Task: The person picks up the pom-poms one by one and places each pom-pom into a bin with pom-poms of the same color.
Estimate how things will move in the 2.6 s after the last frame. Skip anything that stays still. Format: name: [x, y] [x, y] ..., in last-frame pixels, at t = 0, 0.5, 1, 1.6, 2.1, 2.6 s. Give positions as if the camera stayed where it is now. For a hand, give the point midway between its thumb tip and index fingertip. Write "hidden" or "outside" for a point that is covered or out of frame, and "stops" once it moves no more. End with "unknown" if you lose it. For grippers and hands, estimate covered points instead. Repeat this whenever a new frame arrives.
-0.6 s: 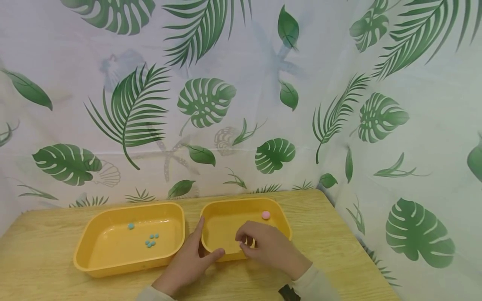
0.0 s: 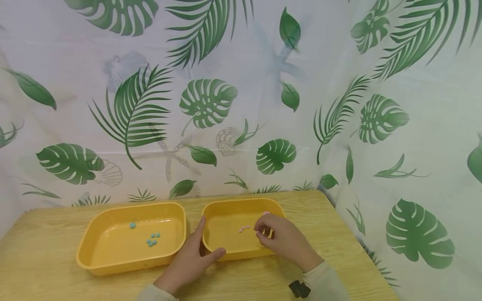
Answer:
right hand: [262, 227] [265, 223] [262, 212] [254, 208] [250, 219] [251, 220]

